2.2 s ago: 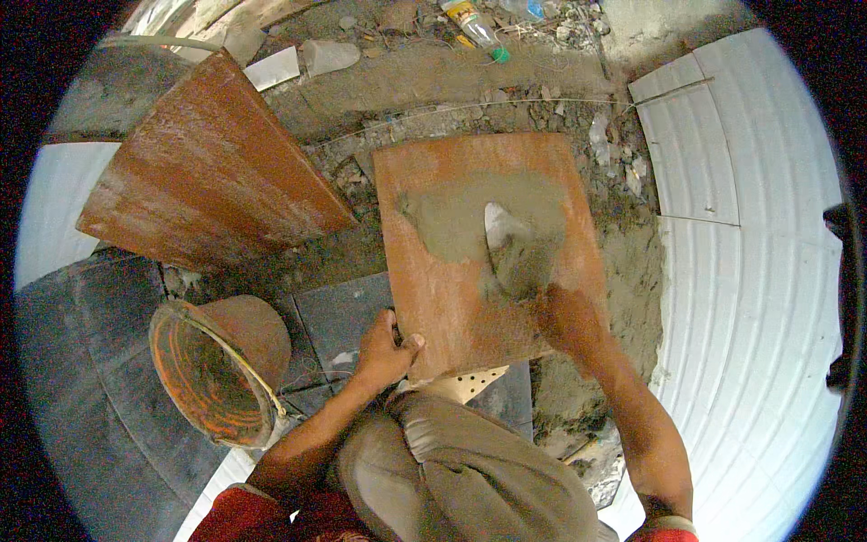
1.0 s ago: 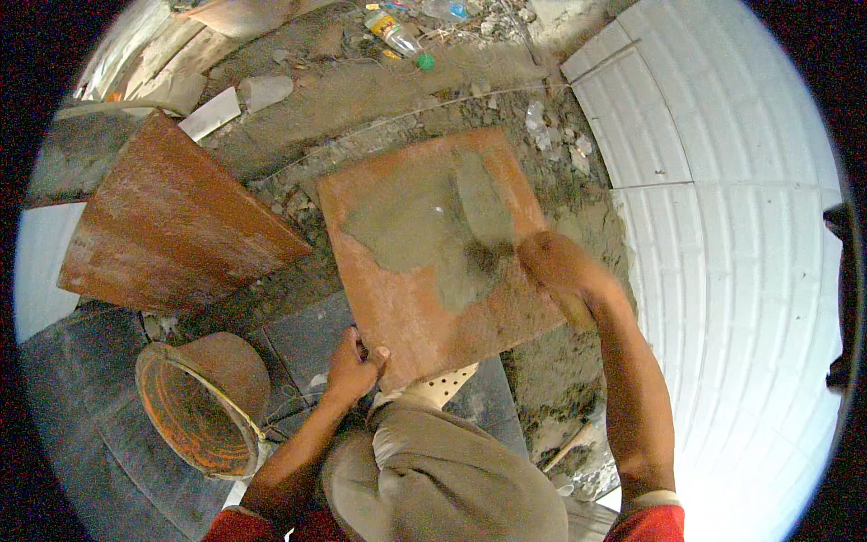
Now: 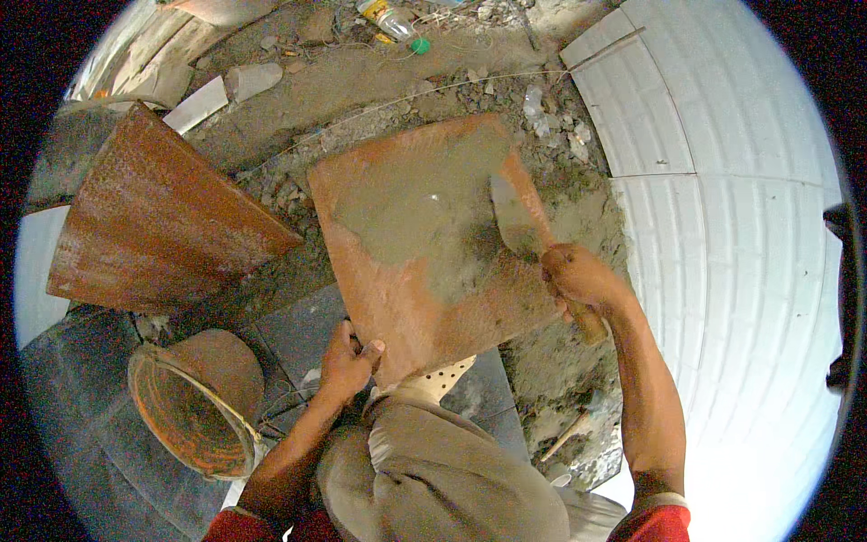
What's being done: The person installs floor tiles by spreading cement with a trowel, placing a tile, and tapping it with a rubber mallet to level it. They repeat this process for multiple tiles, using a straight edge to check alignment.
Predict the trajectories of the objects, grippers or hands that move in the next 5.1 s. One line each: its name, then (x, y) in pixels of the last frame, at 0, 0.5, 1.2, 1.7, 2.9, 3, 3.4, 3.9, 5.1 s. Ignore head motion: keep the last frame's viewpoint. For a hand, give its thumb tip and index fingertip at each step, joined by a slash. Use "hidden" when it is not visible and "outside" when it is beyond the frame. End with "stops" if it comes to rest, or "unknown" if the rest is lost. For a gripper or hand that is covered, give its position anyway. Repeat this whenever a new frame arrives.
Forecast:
metal trowel with wooden handle: (531, 244) (439, 280) (431, 239) (400, 223) (528, 188) (530, 213) (476, 321) (489, 291) (494, 306)
right hand: (543, 275)/(550, 287) (453, 296)/(462, 291) (454, 253)/(468, 255) (427, 240)/(443, 237) (531, 202)/(546, 210) (544, 228)/(556, 242) (497, 353)/(505, 362) (534, 315)/(536, 303) (531, 323)/(534, 311)

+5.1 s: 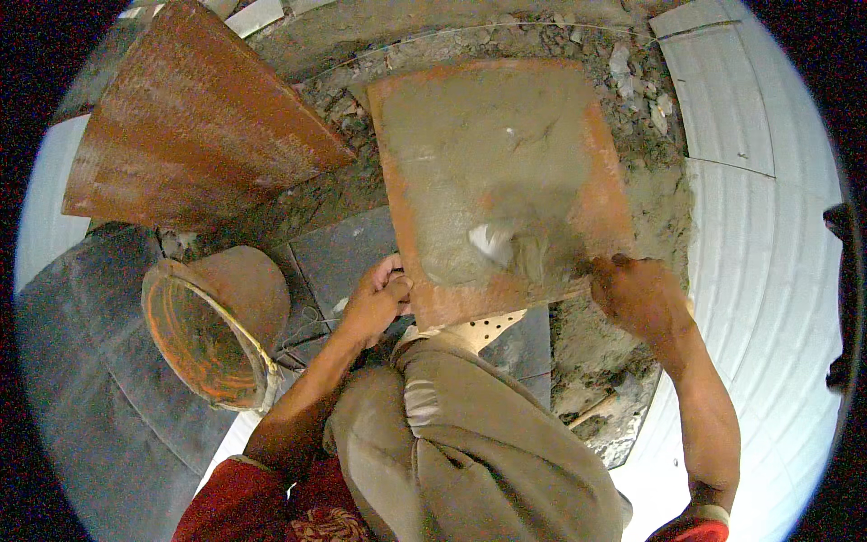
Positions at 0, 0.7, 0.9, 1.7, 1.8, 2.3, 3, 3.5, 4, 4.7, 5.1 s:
metal trowel with wooden handle: (555, 260) (519, 256) (519, 257) (528, 162) (575, 170) (571, 306) (578, 242) (571, 229) (608, 302) (594, 256) (584, 235)
right hand: (591, 287)/(595, 274) (563, 269)/(560, 251) (563, 267)/(561, 251) (553, 197)/(554, 198) (592, 197)/(595, 202) (600, 325)/(609, 328) (596, 253)/(598, 278) (600, 263)/(602, 278) (632, 334)/(638, 334) (625, 289)/(630, 280) (604, 275)/(612, 271)

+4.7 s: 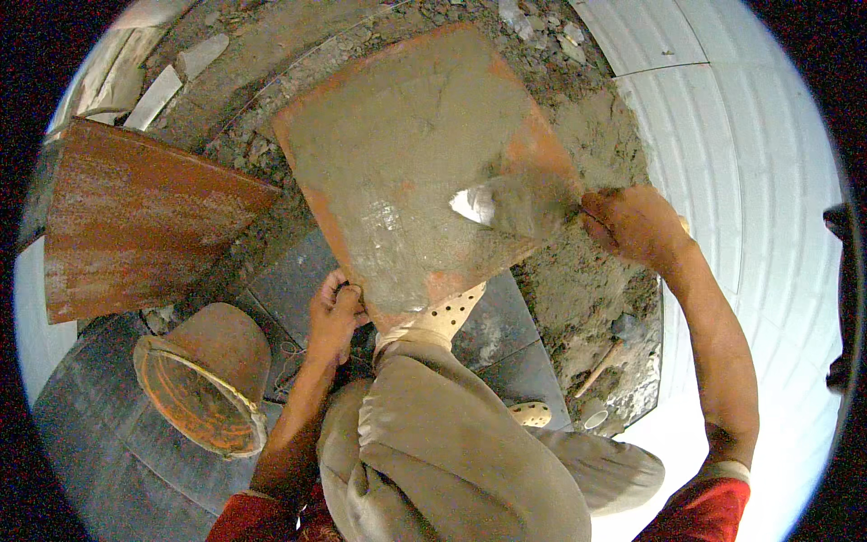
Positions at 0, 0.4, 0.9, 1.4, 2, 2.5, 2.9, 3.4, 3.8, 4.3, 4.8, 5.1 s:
metal trowel with wooden handle: (542, 209) (524, 190) (519, 108) (528, 218) (560, 226) (557, 257) (552, 304) (554, 296) (526, 250) (541, 231) (459, 246) (359, 157)
right hand: (586, 231)/(589, 221) (556, 224)/(565, 218) (531, 140)/(544, 140) (561, 229)/(566, 241) (577, 253)/(579, 269) (579, 290)/(584, 301) (571, 328)/(576, 335) (566, 330)/(572, 331) (557, 290)/(567, 286) (562, 264)/(568, 279) (484, 258)/(498, 262) (403, 175)/(419, 175)

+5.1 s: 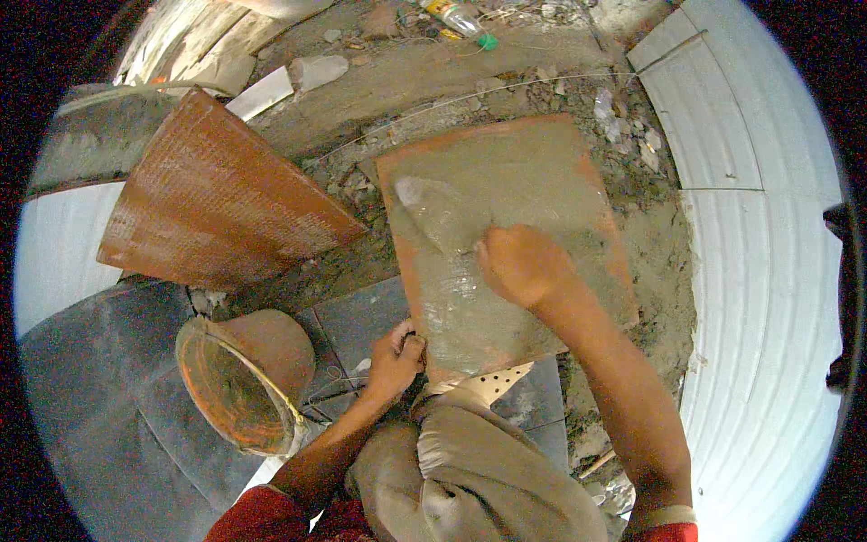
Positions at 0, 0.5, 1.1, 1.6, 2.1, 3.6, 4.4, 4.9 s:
large gray floor tile with terracotta back: (504, 241) (505, 241) (508, 240) (519, 235) (503, 240) (560, 178) (741, 277) (602, 300)
metal trowel with wooden handle: (455, 228) (439, 204) (555, 333) (256, 359) (242, 406) stops
left hand: (420, 339)/(428, 333) (419, 341)/(428, 331) (423, 335)/(431, 324) (428, 330)/(437, 325) (408, 312)/(418, 312) (470, 93)/(485, 85) (709, 154)/(694, 92) (609, 217)/(606, 186)
right hand: (488, 253)/(499, 255) (466, 218)/(476, 217) (583, 362)/(594, 366) (339, 421)/(302, 362) (453, 343)/(445, 313) (717, 271)/(746, 266) (744, 447)/(739, 441) (649, 392)/(642, 394)

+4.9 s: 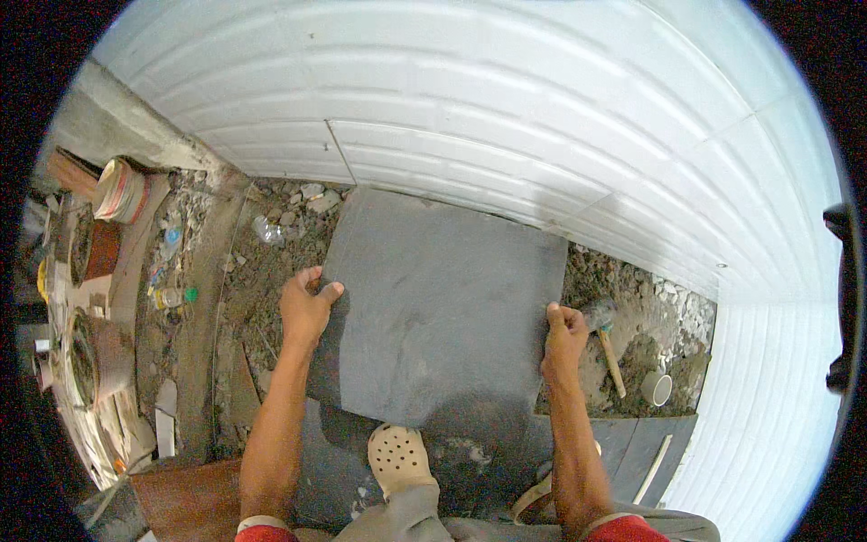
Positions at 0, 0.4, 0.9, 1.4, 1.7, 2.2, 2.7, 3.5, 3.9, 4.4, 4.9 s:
rubber mallet with wooden handle: (606, 339) (606, 339) (606, 339) (606, 339) (606, 339) (606, 335) (606, 332) (483, 321) (482, 310) (455, 267) (464, 271)
left hand: (338, 287)/(319, 271) (343, 277)/(326, 261) (340, 277)/(323, 261) (341, 272)/(323, 257) (343, 267)/(320, 249) (364, 269)/(339, 241) unknown
right hand: (553, 304)/(554, 310) (542, 291)/(543, 300) (536, 287)/(540, 297) (531, 285)/(542, 295) (532, 277)/(544, 289) (568, 282)/(574, 281) (609, 358)/(618, 350) (486, 332)/(476, 347) (478, 329)/(474, 345) (466, 307)/(468, 308) (460, 324)/(465, 328)

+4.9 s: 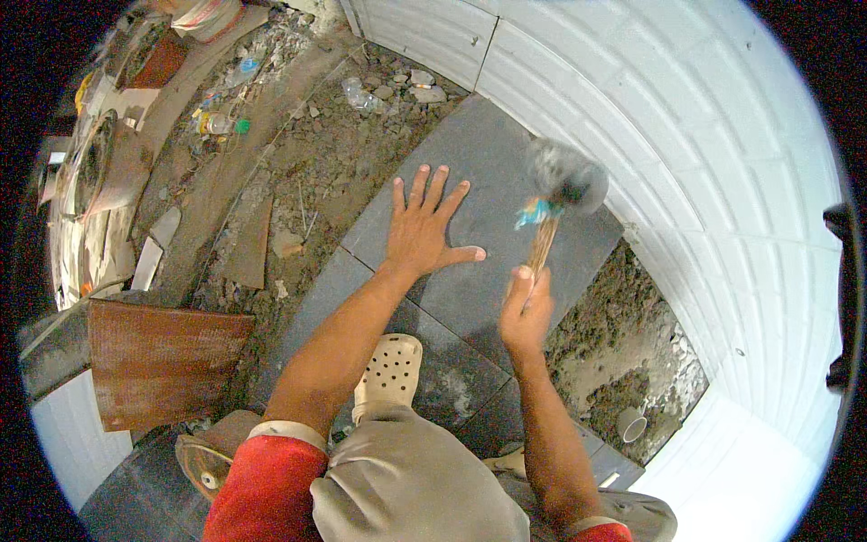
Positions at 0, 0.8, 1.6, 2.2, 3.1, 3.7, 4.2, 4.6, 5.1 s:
rubber mallet with wooden handle: (547, 222) (490, 249) (528, 234) (523, 284) (543, 278) (529, 219) (512, 218) (529, 221) (519, 224)
left hand: (482, 257)/(464, 182) (460, 316)/(429, 240) (462, 314)/(428, 237) (443, 324)/(416, 237) unknown
right hand: (517, 269)/(515, 276) (508, 285)/(508, 284) (508, 289)/(507, 291) (552, 326)/(570, 311) (552, 325)/(561, 325) (506, 271)/(487, 281) (508, 256)/(497, 273) (515, 267)/(501, 279) (502, 281)/(494, 288)

